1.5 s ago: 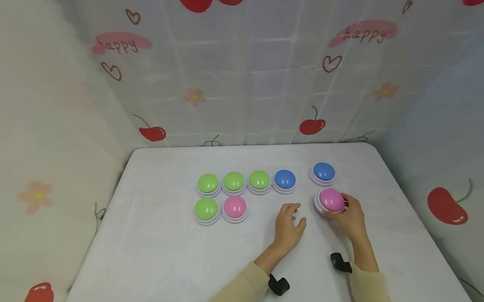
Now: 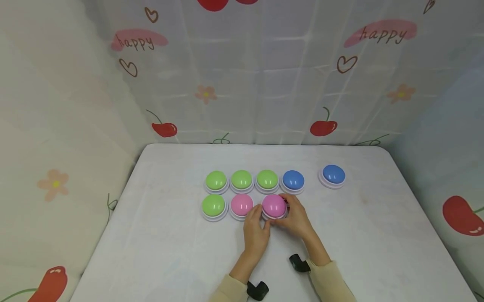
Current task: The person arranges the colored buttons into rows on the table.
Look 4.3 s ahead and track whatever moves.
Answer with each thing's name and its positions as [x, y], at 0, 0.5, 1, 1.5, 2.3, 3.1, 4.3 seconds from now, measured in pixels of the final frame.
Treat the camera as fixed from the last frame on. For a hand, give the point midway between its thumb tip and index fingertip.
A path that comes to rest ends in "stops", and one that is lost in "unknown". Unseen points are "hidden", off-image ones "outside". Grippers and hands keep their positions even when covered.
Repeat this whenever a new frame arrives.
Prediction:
blue button with white base: [333, 175] [333, 175] [333, 175] [333, 175] [333, 175] [335, 180] [303, 206]
left hand: [267, 212] [266, 213] [266, 215] [268, 216] [314, 222] [309, 217] [300, 213]
right hand: [277, 208] [275, 206] [274, 206] [281, 203] [340, 177] [340, 182] [309, 207]

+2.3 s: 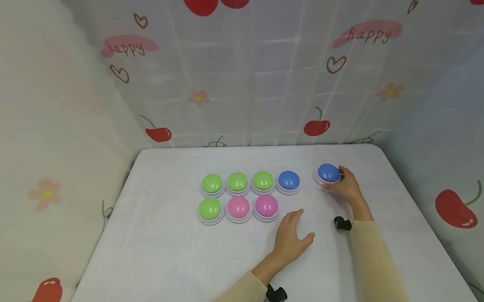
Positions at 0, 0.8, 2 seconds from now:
blue button with white base: [327, 174] [330, 179] [299, 205]
left hand: [309, 221] [305, 216] [296, 213]
right hand: [335, 175] [334, 181] [305, 206]

